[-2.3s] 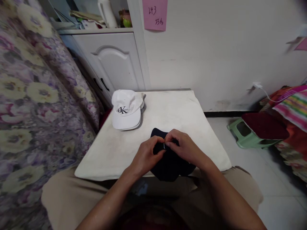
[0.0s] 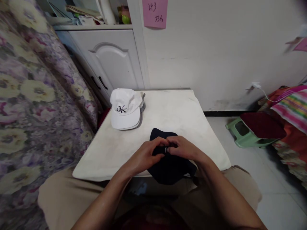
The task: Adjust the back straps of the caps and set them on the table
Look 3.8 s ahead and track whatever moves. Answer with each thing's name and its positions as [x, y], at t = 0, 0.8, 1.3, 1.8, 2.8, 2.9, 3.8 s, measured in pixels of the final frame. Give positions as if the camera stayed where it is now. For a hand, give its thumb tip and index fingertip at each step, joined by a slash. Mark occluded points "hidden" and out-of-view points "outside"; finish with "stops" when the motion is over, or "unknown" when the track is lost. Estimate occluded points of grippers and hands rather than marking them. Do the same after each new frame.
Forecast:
navy baseball cap: [171, 161] [167, 161] [164, 156] [168, 154] [170, 192] [170, 191] [166, 148]
left hand: [161, 156]/[169, 146] [165, 148]/[163, 152] [154, 143]/[149, 150] unknown
right hand: [168, 150]/[168, 151] [167, 151]/[168, 152] [181, 156]/[180, 155] [182, 143]/[180, 145] [208, 165]/[191, 159] [206, 158]/[189, 155] [184, 124]/[181, 124]

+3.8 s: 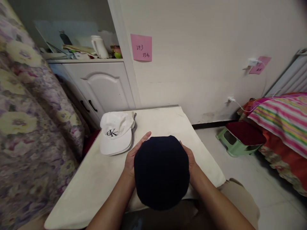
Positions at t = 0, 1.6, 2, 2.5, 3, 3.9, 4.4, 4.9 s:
navy baseball cap: [162, 171] [161, 160] [160, 161] [159, 161] [158, 160] [175, 115] [176, 117] [177, 119]
left hand: [144, 143]/[148, 133] [144, 142]/[152, 139] [142, 153]/[149, 150] [147, 158]/[150, 154] [146, 157]/[149, 154] [145, 156]/[146, 157] stops
right hand: [176, 143]/[173, 143] [177, 142]/[172, 142] [181, 151]/[179, 149] [177, 201]/[175, 197] [171, 184]/[172, 178] [183, 121]/[181, 121] unknown

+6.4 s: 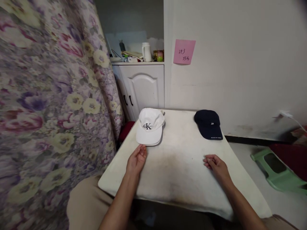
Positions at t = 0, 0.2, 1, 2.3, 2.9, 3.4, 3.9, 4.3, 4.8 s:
white CK logo cap: [150, 127] [149, 124] [160, 105] [189, 159] [189, 162] [203, 170] [199, 191] [199, 188] [196, 185]
left hand: [141, 149]/[141, 143] [140, 143]/[139, 140] [153, 121]/[150, 113] [178, 161]/[178, 152] [175, 153]/[174, 144] [177, 151]/[175, 154] [181, 180]/[179, 180] [185, 180]/[187, 185] [183, 173]/[181, 177]
right hand: [205, 158]/[206, 158] [205, 158]/[205, 157] [204, 157]/[204, 157] [206, 171]/[196, 161] [211, 172]/[203, 161] [214, 169]/[213, 166] [210, 183]/[210, 183] [209, 181]/[209, 182] [214, 173]/[206, 171]

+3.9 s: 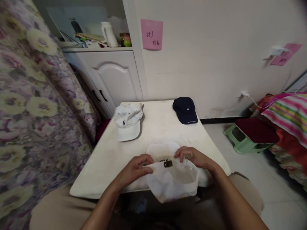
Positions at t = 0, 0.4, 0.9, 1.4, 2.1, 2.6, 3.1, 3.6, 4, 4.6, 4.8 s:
white CK logo cap: [171, 174] [171, 171] [168, 169] [164, 169] [165, 167] [166, 168] stops
left hand: [154, 168]/[153, 169] [156, 168]/[158, 172] [155, 162]/[154, 166] [151, 161]/[151, 164] [152, 157]/[153, 160] [159, 155]/[158, 159] [160, 157]/[161, 162] [150, 160]/[152, 162] [152, 160]/[153, 163] [158, 159]/[160, 161] [159, 158]/[159, 161]
right hand: [183, 164]/[182, 165] [182, 163]/[181, 164] [185, 155]/[178, 155] [178, 174]/[178, 173] [170, 150]/[171, 154] [162, 157]/[166, 157] [164, 153]/[166, 157] [178, 144]/[175, 149] [176, 148]/[175, 156] [162, 156]/[164, 159] [161, 157]/[164, 158]

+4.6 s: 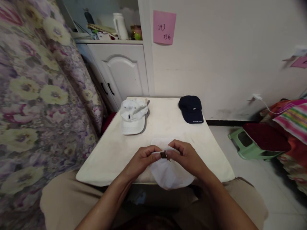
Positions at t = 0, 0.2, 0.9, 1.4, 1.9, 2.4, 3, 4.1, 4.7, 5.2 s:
left hand: [162, 155]/[163, 156] [163, 154]/[163, 157] [162, 155]/[161, 158] [162, 156]/[162, 159] [152, 155]/[154, 158] [153, 159]/[155, 163] [156, 157]/[157, 161] [158, 158]/[158, 162] stops
right hand: [166, 152]/[168, 156] [164, 152]/[167, 154] [163, 152]/[165, 155] [164, 152]/[166, 156] [176, 150]/[173, 154] [166, 158]/[166, 164] [166, 161]/[169, 167] [166, 159]/[167, 164] [166, 158]/[167, 164] [167, 161]/[167, 166]

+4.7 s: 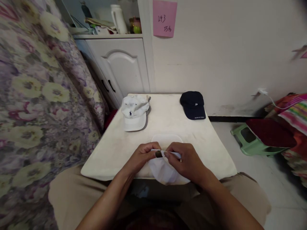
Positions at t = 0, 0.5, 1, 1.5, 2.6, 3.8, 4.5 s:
left hand: [160, 152]/[159, 157] [161, 154]/[160, 158] [161, 153]/[160, 157] [162, 152]/[159, 156] [162, 153]/[161, 157] [154, 160]/[157, 160] [154, 161]/[157, 160]
right hand: [167, 154]/[168, 160] [168, 157]/[169, 162] [167, 153]/[167, 157] [165, 153]/[167, 156] [166, 153]/[168, 156] [164, 153]/[163, 157] [162, 159]/[161, 162]

